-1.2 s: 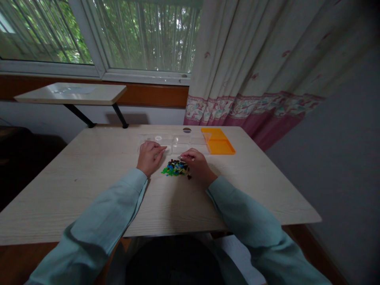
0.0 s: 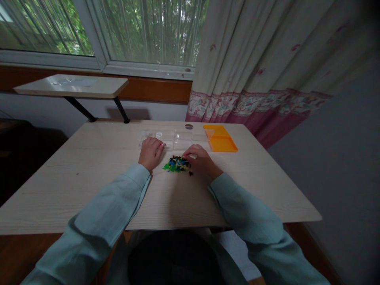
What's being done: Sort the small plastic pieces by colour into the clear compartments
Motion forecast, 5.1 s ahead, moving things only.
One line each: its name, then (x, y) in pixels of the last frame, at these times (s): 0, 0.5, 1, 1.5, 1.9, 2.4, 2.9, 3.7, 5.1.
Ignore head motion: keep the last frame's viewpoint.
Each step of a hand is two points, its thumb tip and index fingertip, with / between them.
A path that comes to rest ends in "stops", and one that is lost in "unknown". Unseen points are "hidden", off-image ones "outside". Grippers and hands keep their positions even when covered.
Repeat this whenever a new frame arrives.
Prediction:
small blue plastic piece: hidden hidden hidden hidden hidden (182, 162) (183, 154) (179, 154) (160, 145)
left hand: (164, 145)/(163, 148) (158, 143)/(159, 147) (160, 143)/(159, 145) (160, 143)/(160, 145) (161, 144)/(160, 145) (159, 144)/(158, 143) (158, 144)/(157, 142) (179, 157)/(177, 151) (160, 143)/(159, 143)
right hand: (183, 156)/(184, 157) (181, 163)/(179, 163) (185, 163)/(186, 162) (182, 164)/(186, 160) (182, 164)/(185, 161) (182, 163)/(183, 161) (183, 152)/(187, 153) (181, 153)/(181, 155) (174, 168)/(172, 164)

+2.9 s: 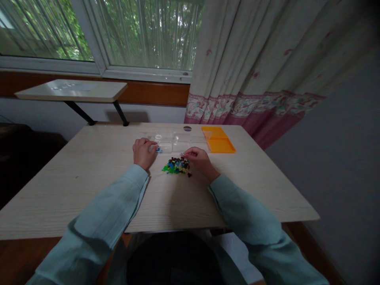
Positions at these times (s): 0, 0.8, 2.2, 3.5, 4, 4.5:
small blue plastic piece: (182, 156) (178, 156) (159, 147) hidden hidden hidden
small blue plastic piece: hidden hidden hidden (173, 163) (177, 157) (177, 156)
left hand: (157, 146)/(156, 144) (178, 158)/(176, 153) (159, 145)/(159, 145) (160, 145)/(159, 146) (159, 145)/(158, 146) (156, 145)/(158, 142)
right hand: (182, 154)/(186, 155) (180, 155)/(180, 157) (173, 170)/(172, 166) (173, 165)/(174, 166) (178, 157)/(177, 159) (179, 155)/(178, 158)

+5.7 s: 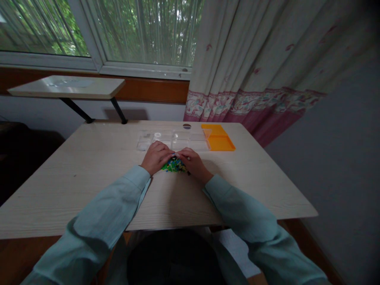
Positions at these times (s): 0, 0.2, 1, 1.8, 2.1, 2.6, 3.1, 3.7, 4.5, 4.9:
small blue plastic piece: (175, 154) (175, 154) (161, 140) hidden hidden hidden hidden hidden hidden hidden
left hand: (173, 156)/(175, 153) (173, 155)/(174, 154) (162, 140)/(161, 141) (160, 143)/(159, 143) (160, 143)/(159, 143) (160, 144)/(160, 144) (160, 145)/(160, 143) (159, 145)/(160, 143) (175, 154)/(177, 155) (178, 157)/(176, 159)
right hand: (177, 155)/(174, 157) (177, 155)/(174, 157) (168, 171)/(175, 157) (184, 157)/(184, 157) (182, 162)/(181, 160) (181, 161)/(180, 161) (182, 162)/(179, 160) (182, 162)/(182, 160) (180, 158)/(179, 157) (178, 158)/(179, 158)

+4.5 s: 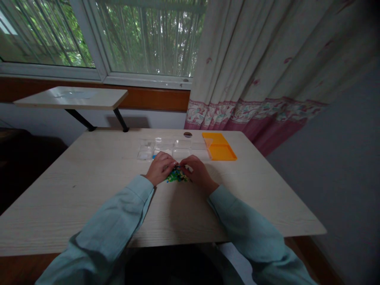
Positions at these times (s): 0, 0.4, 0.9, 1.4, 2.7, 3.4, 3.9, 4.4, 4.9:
small blue plastic piece: (179, 165) (178, 166) (177, 166) (166, 156) (166, 157) hidden hidden hidden hidden
left hand: (176, 164)/(177, 165) (179, 167)/(177, 168) (176, 165)/(175, 167) (166, 156)/(165, 157) (166, 156)/(166, 158) (163, 156)/(162, 155) (161, 156)/(162, 155) (177, 167)/(178, 162) (179, 168)/(177, 165)
right hand: (181, 168)/(180, 167) (178, 168)/(180, 168) (179, 168)/(178, 167) (186, 167)/(186, 167) (184, 172)/(183, 172) (186, 167)/(183, 164) (188, 162)/(185, 161) (183, 164)/(183, 165) (180, 163)/(181, 168)

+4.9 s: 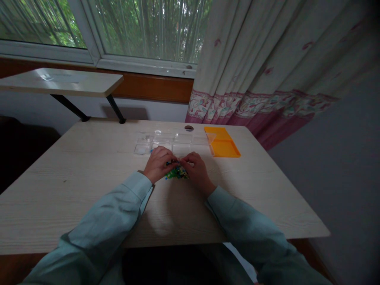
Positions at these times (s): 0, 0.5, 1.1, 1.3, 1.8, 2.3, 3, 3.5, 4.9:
small blue plastic piece: (179, 161) (166, 151) hidden hidden hidden hidden hidden hidden hidden
small blue plastic piece: hidden hidden hidden hidden (187, 165) (188, 158) (186, 158) (179, 162) (158, 147)
left hand: (178, 164)/(177, 161) (166, 149)/(163, 151) (160, 146)/(161, 151) (161, 146)/(161, 151) (161, 147)/(162, 151) (158, 146)/(157, 146) (169, 154)/(170, 150) (176, 165)/(178, 161) (158, 145)/(157, 146)
right hand: (180, 159)/(181, 164) (189, 154)/(189, 157) (193, 165)/(189, 166) (192, 166)/(188, 167) (190, 166)/(187, 166) (188, 160)/(188, 161) (187, 158)/(187, 159) (180, 163)/(180, 165) (192, 168)/(190, 168)

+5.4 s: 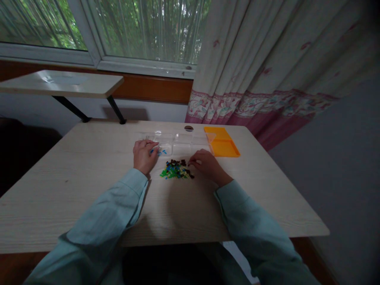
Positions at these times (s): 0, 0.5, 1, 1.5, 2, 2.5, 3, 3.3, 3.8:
small blue plastic piece: (189, 163) (182, 159) (178, 161) (178, 160) (159, 147) hidden hidden hidden hidden
left hand: (158, 147)/(159, 144) (172, 160)/(177, 153) (176, 164)/(180, 159) (175, 163)/(177, 160) (159, 146)/(157, 146) stops
right hand: (191, 162)/(190, 163) (185, 158)/(184, 159) (179, 163)/(179, 163) (180, 162)/(179, 163) (183, 168)/(181, 167) (180, 169)/(180, 167) stops

